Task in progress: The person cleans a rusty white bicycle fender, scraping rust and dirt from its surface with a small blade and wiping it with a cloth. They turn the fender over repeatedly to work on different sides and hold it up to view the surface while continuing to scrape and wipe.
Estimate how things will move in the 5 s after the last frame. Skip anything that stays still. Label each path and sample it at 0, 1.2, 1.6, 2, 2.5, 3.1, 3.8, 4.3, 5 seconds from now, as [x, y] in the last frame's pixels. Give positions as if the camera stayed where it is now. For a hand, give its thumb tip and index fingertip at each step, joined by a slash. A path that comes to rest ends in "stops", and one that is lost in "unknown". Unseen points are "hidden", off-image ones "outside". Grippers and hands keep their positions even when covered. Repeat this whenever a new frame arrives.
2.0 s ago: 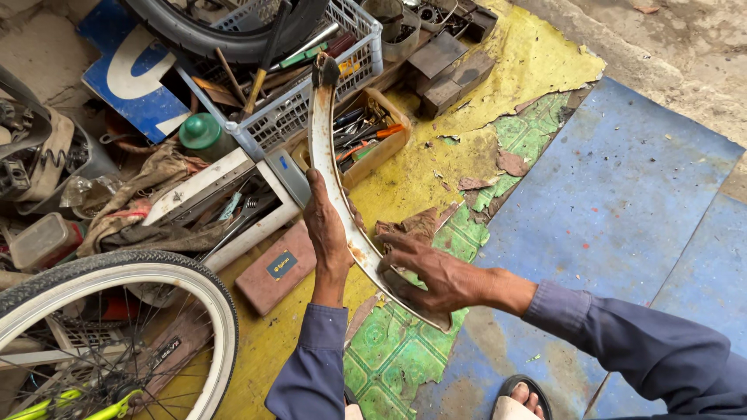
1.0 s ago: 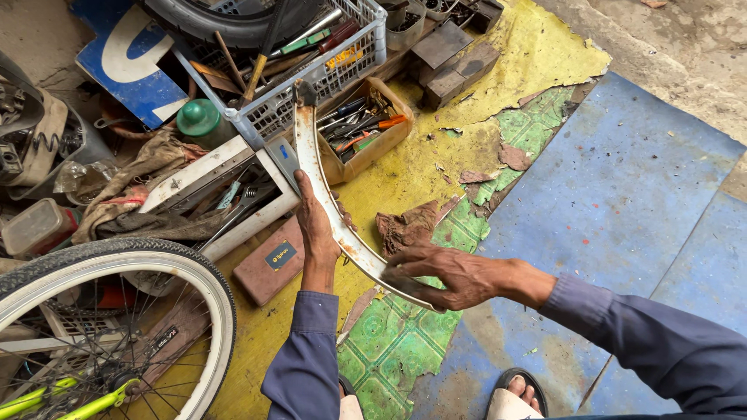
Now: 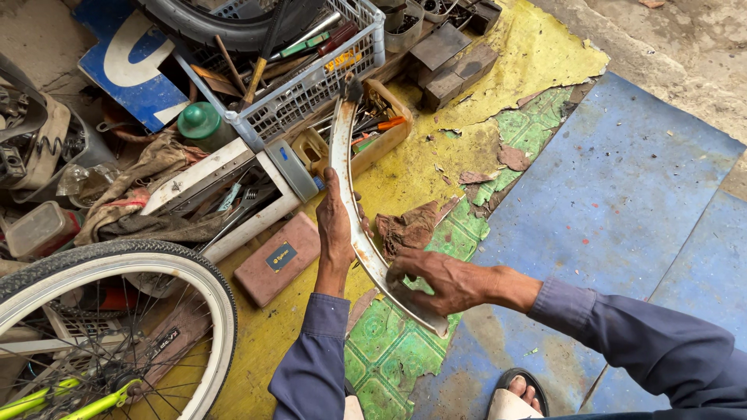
white bicycle fender: [354, 224] [344, 212] [347, 218] [370, 229] [385, 255] [400, 249] [391, 238] [392, 228] [388, 253]
folded piece of sandpaper: [404, 292] [413, 293] [410, 291] [416, 240] [431, 211] [431, 190] [410, 188] [418, 189] [446, 194]
left hand: [326, 174]/[355, 197] [310, 168]/[346, 188] [317, 171]/[348, 187] [374, 193]/[367, 206] [387, 208]/[380, 202] [418, 213]/[413, 215] [406, 209]/[401, 210] [410, 212]/[404, 212] [402, 223]/[391, 207]
right hand: [404, 298]/[394, 286] [406, 291]/[403, 285] [411, 284]/[415, 282] [428, 228]/[416, 225] [441, 207]/[440, 206] [444, 188]/[442, 192] [444, 199]/[455, 159] [437, 213]/[452, 148] [452, 200]/[455, 192]

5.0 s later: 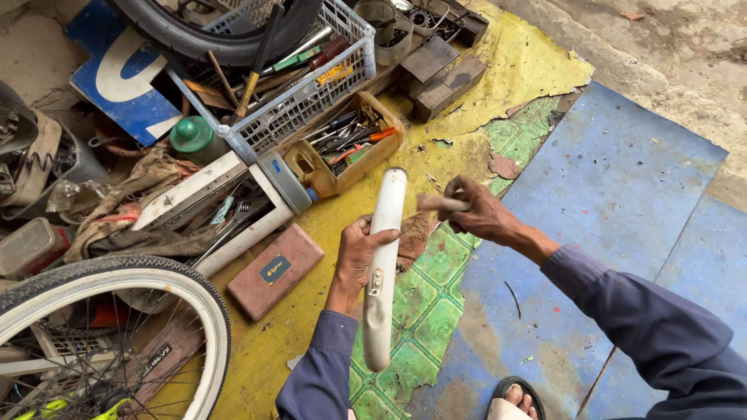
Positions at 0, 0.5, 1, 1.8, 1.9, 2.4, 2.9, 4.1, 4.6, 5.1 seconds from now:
white bicycle fender: [383, 262] [389, 252] [390, 254] [402, 253] [398, 253] [411, 215] [416, 207] [409, 208] [399, 206] [408, 212]
folded piece of sandpaper: [439, 203] [422, 197] [403, 214] [400, 201] [390, 231] [423, 184] [430, 165] [439, 159] [394, 190] [467, 131]
left hand: [396, 232]/[385, 217] [386, 213]/[394, 216] [376, 202]/[388, 210] [377, 198]/[396, 207] [375, 196]/[394, 202] [429, 238]/[410, 224] [426, 232]/[401, 226] [419, 243]/[411, 231] [417, 245]/[411, 236] [419, 250]/[415, 235]
right hand: [445, 209]/[447, 201] [423, 217]/[425, 205] [412, 219]/[421, 223] [404, 215]/[405, 231] [402, 227]/[405, 240] [431, 187]/[426, 204] [442, 175]/[446, 149] [454, 188]/[437, 158] [440, 208]/[415, 184] [468, 153]/[455, 135]

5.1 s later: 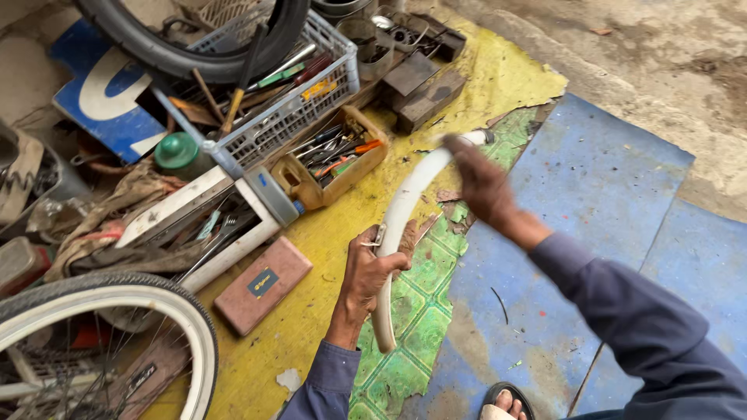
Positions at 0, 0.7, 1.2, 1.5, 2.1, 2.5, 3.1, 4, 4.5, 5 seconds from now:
white bicycle fender: [394, 222] [319, 283] [319, 298] [321, 298] [323, 302] [325, 311] [329, 305] stops
folded piece of sandpaper: [448, 141] [351, 247] [364, 247] [328, 271] [362, 249] [363, 248] [384, 247] [354, 257] [322, 297] [317, 297]
left hand: [406, 259]/[402, 244] [310, 301]/[314, 265] [312, 313]/[308, 293] [309, 315]/[309, 292] [309, 317]/[307, 301] [312, 326]/[308, 312] [327, 333]/[310, 320] [334, 328]/[318, 304] [334, 331]/[321, 307] [333, 328]/[317, 311]
right hand: [451, 163]/[437, 145] [359, 264]/[354, 245] [366, 260]/[359, 247] [348, 284]/[341, 277] [366, 266]/[360, 261] [363, 270]/[355, 252] [388, 258]/[383, 250] [356, 283]/[346, 260] [342, 312]/[326, 288] [331, 322]/[312, 298]

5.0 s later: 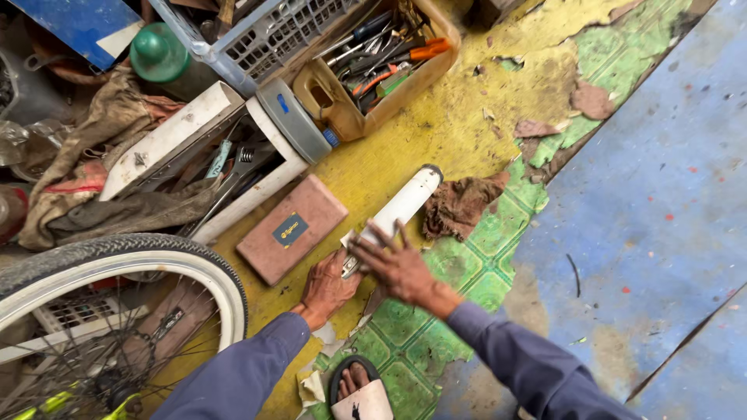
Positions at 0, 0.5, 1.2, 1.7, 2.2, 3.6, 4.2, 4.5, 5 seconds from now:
white bicycle fender: [364, 247] [360, 249] [361, 244] [352, 229] [353, 232] [354, 236] stops
folded piece of sandpaper: [350, 240] [354, 234] [381, 201] [345, 224] [350, 218] [432, 166] [365, 200] [425, 170] [369, 203]
left hand: [365, 269]/[349, 248] [363, 270]/[349, 247] [364, 267]/[347, 243] [351, 255]/[339, 241] [360, 252]/[345, 246] stops
right hand: [365, 267]/[345, 242] [371, 254]/[354, 243] [391, 230]/[376, 207] [368, 244]/[348, 215] [370, 235]/[352, 211] [415, 182]/[413, 155] [380, 216]/[367, 196] [412, 181]/[410, 156] [391, 218]/[374, 196]

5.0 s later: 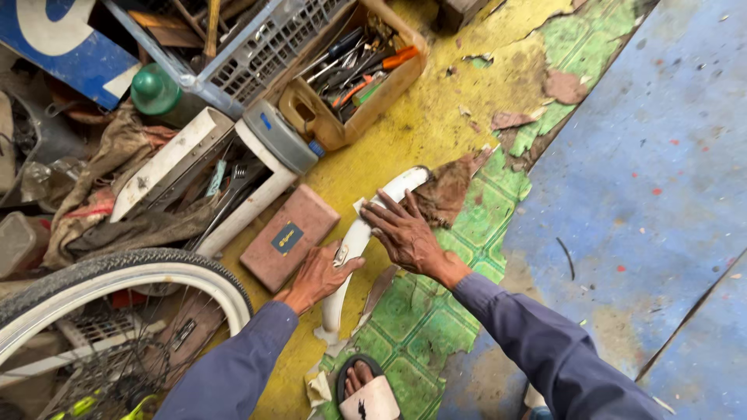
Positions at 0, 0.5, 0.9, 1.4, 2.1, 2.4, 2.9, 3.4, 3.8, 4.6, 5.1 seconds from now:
white bicycle fender: [354, 243] [364, 249] [369, 262] [372, 255] [367, 248] [373, 242] [386, 218] [387, 234] [379, 241] [385, 245] [376, 238]
folded piece of sandpaper: [362, 207] [376, 205] [361, 236] [401, 194] [405, 188] [383, 203] [415, 150] [391, 155] [377, 168] [386, 164] [380, 180]
left hand: [362, 259]/[341, 244] [362, 275]/[347, 253] [360, 286]/[351, 265] [356, 286]/[346, 269] [356, 279]/[343, 256] [378, 256]/[361, 239] [381, 261]/[378, 254] [380, 193]/[367, 175] [373, 194]/[367, 189] [377, 201]/[380, 186] [345, 176]/[368, 171]
right hand: [384, 219]/[365, 200] [383, 216]/[371, 198] [372, 256]/[358, 233] [399, 212]/[392, 188] [404, 190]/[401, 170] [397, 207]/[390, 191] [437, 162]/[415, 151] [416, 181]/[393, 167] [396, 196]/[381, 178] [407, 193]/[393, 168] [387, 208]/[384, 173]

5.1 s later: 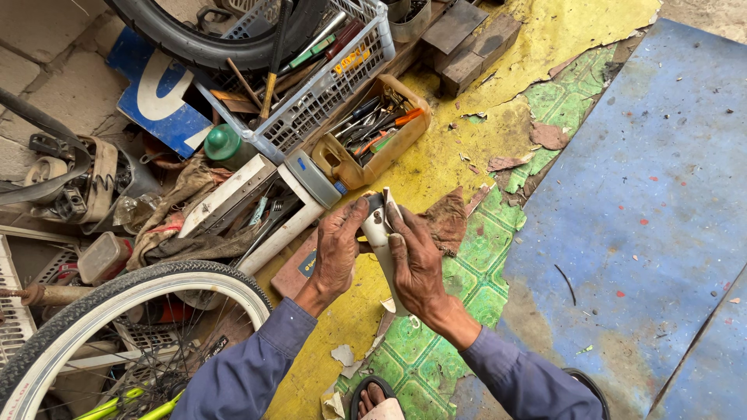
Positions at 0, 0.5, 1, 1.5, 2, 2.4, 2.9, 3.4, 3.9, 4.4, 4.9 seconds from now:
white bicycle fender: [386, 257] [383, 243] [401, 234] [423, 242] [373, 270] [363, 278] [369, 271] [371, 298] [374, 291] [377, 276] [391, 257]
folded piece of sandpaper: [390, 208] [383, 211] [401, 198] [418, 196] [421, 208] [413, 218] [417, 220] [430, 222] [422, 217] [419, 211] [419, 194]
left hand: [361, 203]/[381, 202] [351, 204]/[378, 202] [374, 218]/[395, 222] [403, 230]/[424, 231] [433, 250]/[443, 245] [431, 252]/[435, 261] [434, 257]/[440, 253] [456, 271]/[458, 246] [448, 270]/[450, 245] [429, 251]/[435, 242] [388, 215]/[398, 217]
right hand: [396, 230]/[394, 202] [389, 239]/[389, 210] [415, 225]/[408, 204] [442, 211]/[424, 206] [453, 218]/[424, 219] [447, 225]/[420, 222] [451, 220]/[424, 223] [464, 217]/[449, 222] [448, 219]/[427, 222] [450, 214]/[430, 228] [439, 216]/[427, 200]

